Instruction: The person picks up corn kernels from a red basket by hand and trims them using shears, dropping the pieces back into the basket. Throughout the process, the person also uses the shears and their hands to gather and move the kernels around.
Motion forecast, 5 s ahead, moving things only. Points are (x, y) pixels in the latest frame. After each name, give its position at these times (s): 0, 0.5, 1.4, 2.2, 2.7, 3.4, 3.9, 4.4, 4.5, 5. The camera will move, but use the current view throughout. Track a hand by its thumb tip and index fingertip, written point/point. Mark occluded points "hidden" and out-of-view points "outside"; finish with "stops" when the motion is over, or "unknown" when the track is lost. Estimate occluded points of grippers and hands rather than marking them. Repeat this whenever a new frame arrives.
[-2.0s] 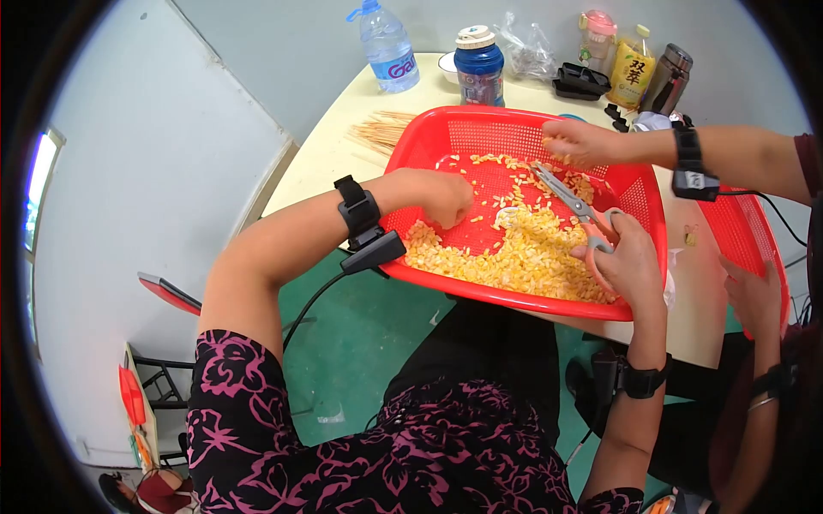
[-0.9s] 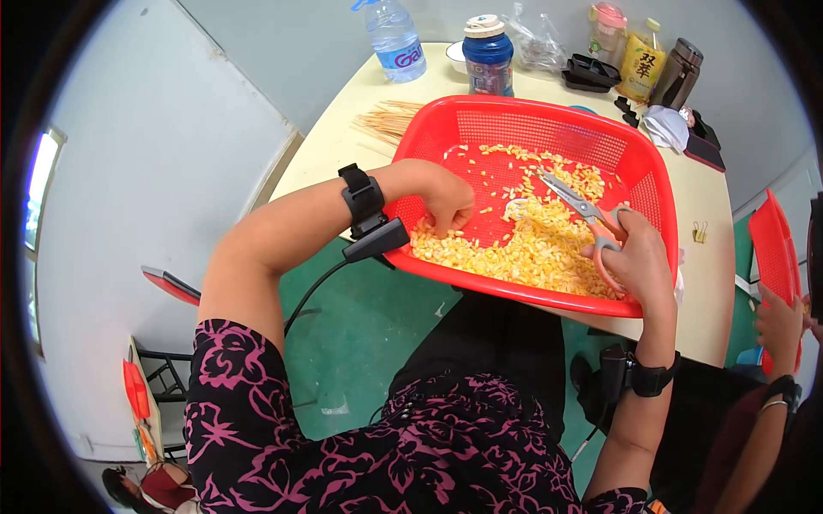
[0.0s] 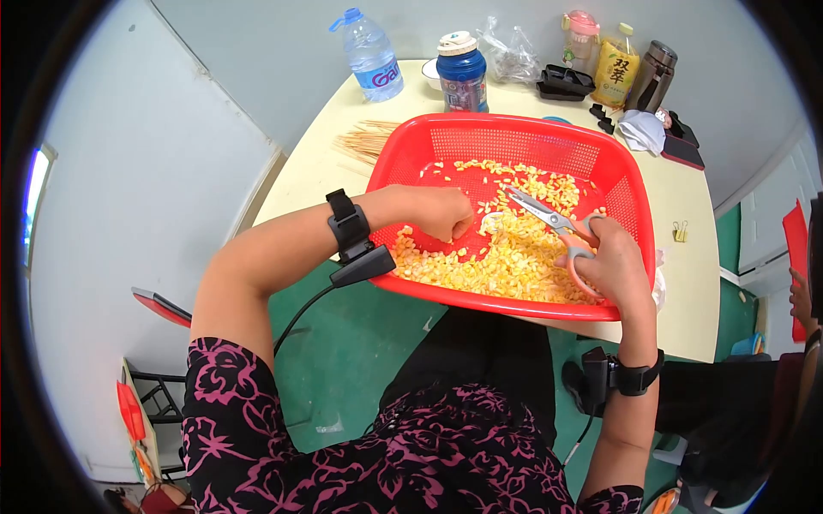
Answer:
pink and grey shears: (559, 222) (560, 222) (579, 201) (580, 201) (586, 193) (575, 199) stops
yellow corn kernel: hidden hidden (539, 148) (539, 150) (520, 166) hidden hidden hidden hidden hidden
left hand: (446, 236)/(451, 235) (440, 234)/(441, 234) (533, 148)/(525, 110) (534, 153)/(525, 117) (510, 174)/(511, 170) (467, 232)/(461, 231) (523, 146)/(530, 142) (525, 152)/(523, 125) (524, 154)/(522, 127) (523, 157)/(520, 133)
right hand: (565, 257)/(593, 242) (566, 258)/(595, 243) (560, 256)/(602, 225) (562, 249)/(603, 240) (565, 242)/(607, 229) (563, 248)/(603, 235) (558, 257)/(599, 226) (558, 254)/(598, 224) (557, 254)/(597, 226) (561, 248)/(599, 241)

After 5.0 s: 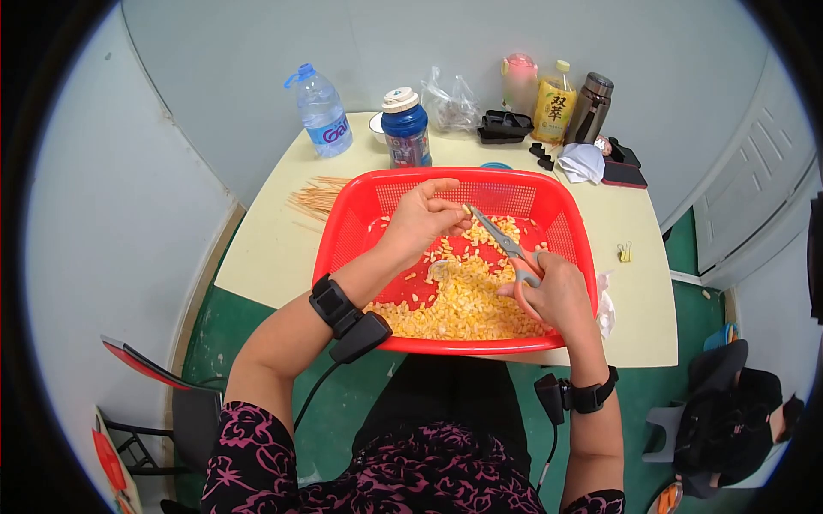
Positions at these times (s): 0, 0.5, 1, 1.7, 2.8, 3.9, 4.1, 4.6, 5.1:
pink and grey shears: (512, 249) (519, 244) (513, 249) (508, 250) (518, 239) (525, 235) (521, 238) (514, 246) (508, 254)
left hand: (461, 211)/(459, 188) (452, 241)/(454, 235) (408, 295)/(409, 288) (412, 292)/(412, 283) (471, 194)/(469, 184) (459, 205)/(456, 192) (446, 253)/(445, 249) (425, 274)/(416, 267) (444, 252)/(443, 255)
right hand: (501, 290)/(538, 279) (504, 282)/(539, 276) (504, 288)/(540, 280) (503, 290)/(538, 280) (501, 289)/(539, 262) (510, 277)/(543, 272) (509, 277)/(543, 273) unknown

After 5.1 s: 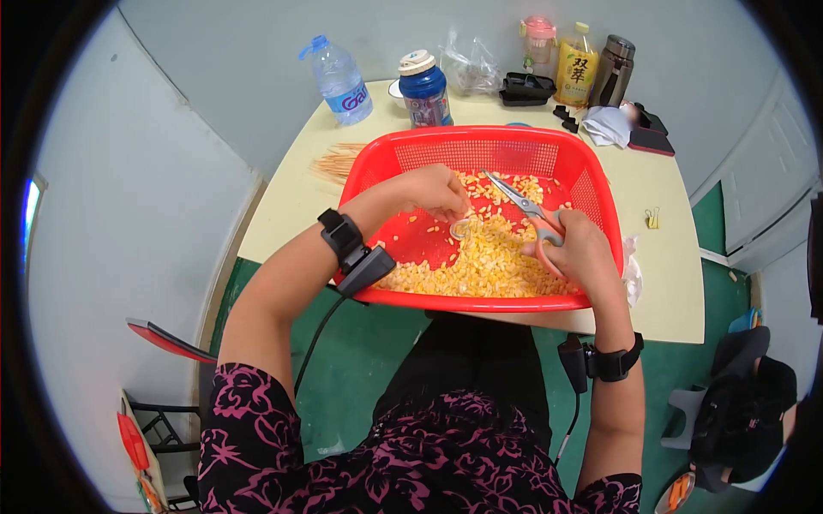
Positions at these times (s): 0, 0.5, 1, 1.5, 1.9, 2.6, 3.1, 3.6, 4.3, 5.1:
pink and grey shears: (531, 209) (537, 198) (541, 193) (537, 195) (539, 205) (529, 214) (537, 204) (535, 205) (533, 211) (531, 215)
left hand: (465, 210)/(464, 213) (478, 161)/(482, 161) (495, 156)/(500, 152) (490, 156)/(498, 155) (464, 157)/(465, 146) (482, 175)/(478, 165) (459, 164)/(456, 163) (411, 222)/(415, 212) (418, 250)/(421, 236) (396, 226)/(405, 221)
right hand: (527, 248)/(562, 234) (524, 251)/(564, 217) (524, 248)/(566, 211) (523, 244)/(563, 228) (527, 251)/(565, 220) (533, 253)/(560, 221) (535, 242)/(567, 223) (535, 245)/(566, 223) (545, 243)/(565, 228) (541, 248)/(563, 230)

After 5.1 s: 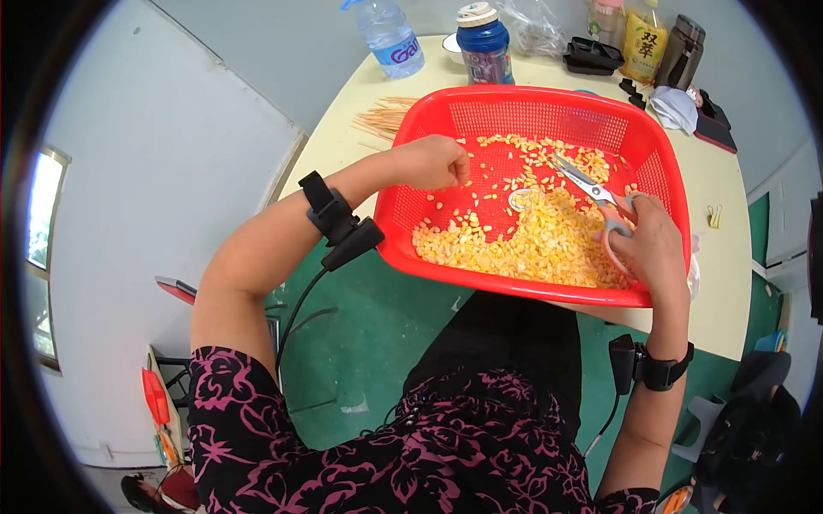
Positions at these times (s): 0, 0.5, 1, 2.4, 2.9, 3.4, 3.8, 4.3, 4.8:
pink and grey shears: (602, 195) (601, 197) (600, 198) (594, 164) (597, 172) (597, 179) (593, 179) (597, 168) (602, 164)
yellow corn kernel: hidden hidden hidden hidden hidden hidden hidden (521, 132) (561, 106)
left hand: (451, 190)/(461, 185) (430, 200)/(438, 189) (453, 177)/(456, 172) (541, 118)/(524, 80) (536, 125)/(530, 101) (495, 179)/(497, 175) (470, 205)/(456, 199) (518, 136)/(518, 132) (552, 110)/(554, 104)
right hand: (609, 233)/(634, 217) (610, 234)/(633, 218) (611, 235)/(632, 217) (576, 221)/(624, 192) (589, 219)/(625, 219) (584, 226)/(625, 208) (585, 228)/(624, 209) (585, 220)/(624, 198) (580, 222)/(625, 191)

